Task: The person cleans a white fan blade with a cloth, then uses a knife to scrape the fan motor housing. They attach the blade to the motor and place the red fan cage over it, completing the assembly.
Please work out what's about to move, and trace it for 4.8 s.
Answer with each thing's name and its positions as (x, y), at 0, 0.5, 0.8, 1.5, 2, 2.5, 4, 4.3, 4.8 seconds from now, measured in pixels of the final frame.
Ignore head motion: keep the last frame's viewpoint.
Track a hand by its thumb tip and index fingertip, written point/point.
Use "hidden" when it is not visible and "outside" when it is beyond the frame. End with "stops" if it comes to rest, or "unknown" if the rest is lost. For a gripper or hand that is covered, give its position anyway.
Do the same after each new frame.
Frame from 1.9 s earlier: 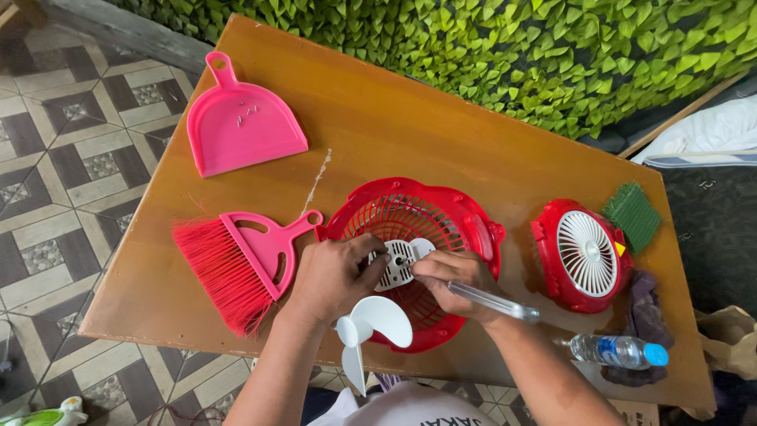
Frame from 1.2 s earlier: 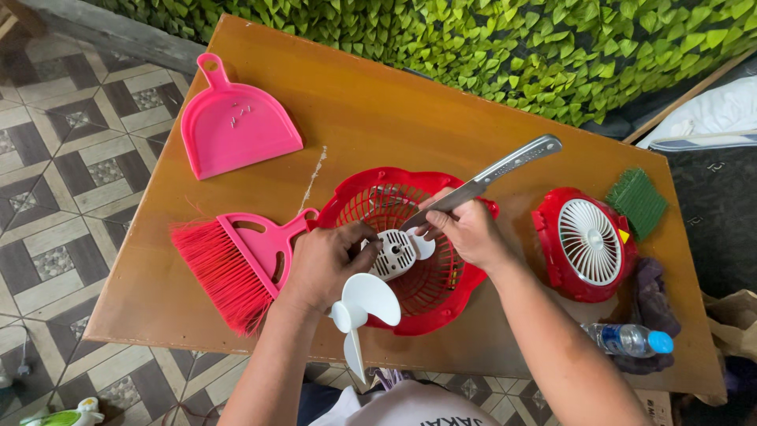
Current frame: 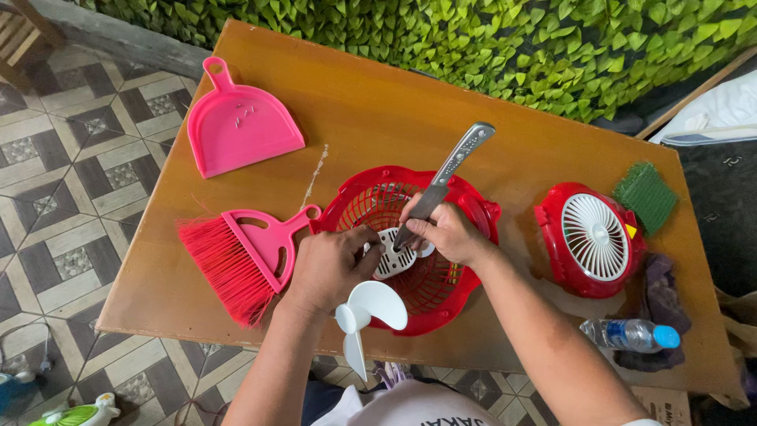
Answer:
steel kitchen knife: (440, 183) (445, 189) (446, 194) (452, 192) (452, 192) (450, 190) (449, 196) (454, 191) (449, 200)
white three-blade fan propeller: (358, 316) (359, 318) (360, 319) (361, 321) (360, 322) (360, 323) (360, 325) (360, 326) (349, 334)
white slotted motor housing: (397, 250) (397, 251) (396, 254) (396, 254) (395, 254) (395, 255) (395, 255) (393, 254) (374, 253)
large red fan cage: (406, 247) (406, 249) (406, 251) (405, 251) (406, 252) (405, 251) (406, 253) (405, 252) (386, 253)
left hand: (380, 252)/(375, 244) (381, 255)/(375, 245) (380, 255)/(374, 246) (382, 255)/(375, 249) (382, 257)/(375, 247) (382, 258)/(375, 248) (381, 259)/(375, 250) (381, 260)/(374, 252) (370, 264)/(359, 258)
right hand: (409, 222)/(406, 222) (411, 227)/(408, 226) (410, 230)/(409, 228) (414, 228)/(412, 224) (414, 228)/(412, 223) (415, 230)/(413, 226) (411, 236)/(410, 230) (409, 238)/(412, 227) (401, 240)/(406, 227)

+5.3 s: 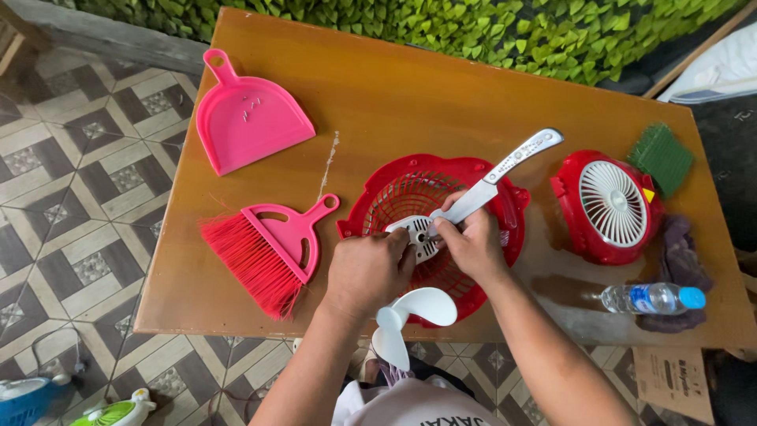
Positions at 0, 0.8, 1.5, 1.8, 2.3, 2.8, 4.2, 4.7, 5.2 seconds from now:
steel kitchen knife: (490, 182) (498, 181) (493, 198) (500, 202) (500, 199) (498, 189) stops
right hand: (439, 218)/(445, 207) (440, 213)/(443, 205) (438, 226)/(440, 219) (440, 229)/(444, 222) (442, 227)/(445, 220) (443, 223)/(447, 218) stops

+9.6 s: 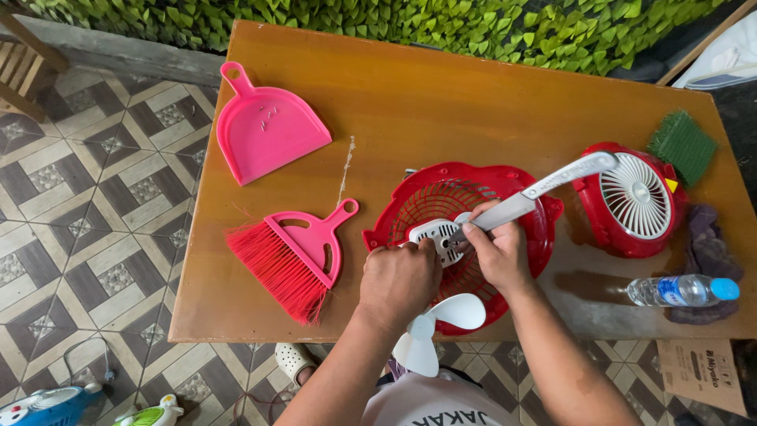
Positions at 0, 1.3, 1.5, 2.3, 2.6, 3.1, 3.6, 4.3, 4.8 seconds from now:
steel kitchen knife: (529, 195) (528, 199) (559, 225) (529, 274) (499, 306) (517, 297) stops
right hand: (467, 225)/(470, 218) (466, 228)/(470, 220) (479, 237)/(483, 230) (462, 264)/(461, 256) stops

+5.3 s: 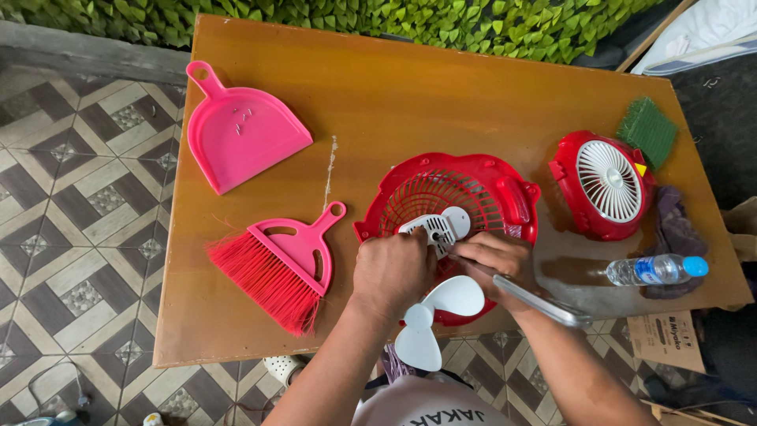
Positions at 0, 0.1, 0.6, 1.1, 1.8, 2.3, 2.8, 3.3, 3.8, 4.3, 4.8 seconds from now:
steel kitchen knife: (509, 286) (513, 286) (503, 283) (509, 279) (592, 206) (535, 225) stops
white three-blade fan propeller: (423, 316) (425, 316) (424, 313) (426, 311) (415, 288) (431, 273) (452, 234) stops
white slotted motor housing: (438, 231) (439, 230) (439, 229) (440, 228) (447, 226) (466, 236) (438, 252) (435, 257) (433, 260) stops
large red fan cage: (448, 234) (450, 234) (447, 235) (447, 234) (430, 233) (456, 238) (445, 241) (438, 241) (438, 246) stops
left hand: (431, 249)/(415, 247) (433, 249)/(415, 248) (433, 248)/(414, 244) (432, 248)/(414, 244) (422, 226)/(408, 223) (423, 197)/(409, 209) (441, 183)/(438, 204) (449, 227)/(444, 218) (452, 228)/(444, 222) (449, 232)/(437, 222) (448, 233)/(435, 217)
right hand: (459, 257)/(454, 248) (459, 254)/(455, 247) (464, 254)/(455, 248) (461, 249)/(458, 244) (559, 255)/(558, 252) (547, 254)/(564, 239) (458, 256)/(456, 241) (462, 255)/(468, 217) (452, 251)/(460, 219) stops

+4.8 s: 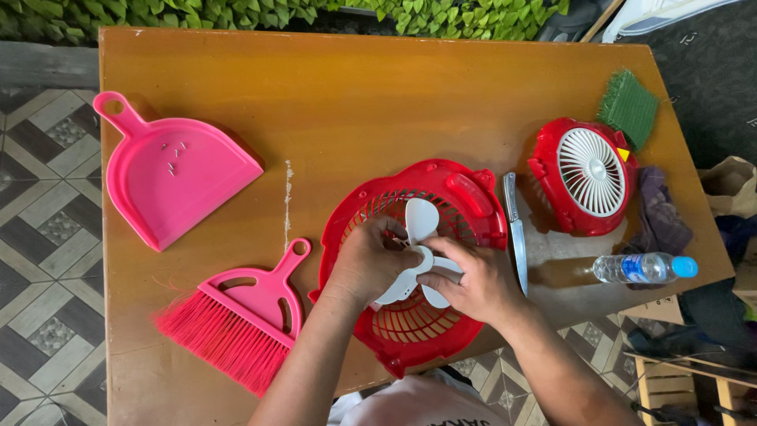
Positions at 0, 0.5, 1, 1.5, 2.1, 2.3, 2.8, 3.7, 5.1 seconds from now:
white slotted motor housing: (402, 288) (400, 287) (399, 287) (394, 285) (383, 295) (386, 294) (384, 291) (383, 298) hidden
left hand: (420, 257)/(405, 237) (418, 255)/(408, 246) (417, 260)/(405, 244) (411, 257)/(404, 234) (411, 269)/(395, 239) (411, 267)/(395, 239) (407, 260)/(393, 234) (412, 271)/(395, 241) (405, 262)/(392, 247)
right hand: (422, 279)/(427, 241) (418, 275)/(425, 241) (416, 278)/(420, 244) (418, 257)/(414, 242) (421, 264)/(412, 249) (417, 263)/(410, 248) (414, 257)/(409, 244) (419, 264)/(413, 252) (409, 264)/(414, 257)

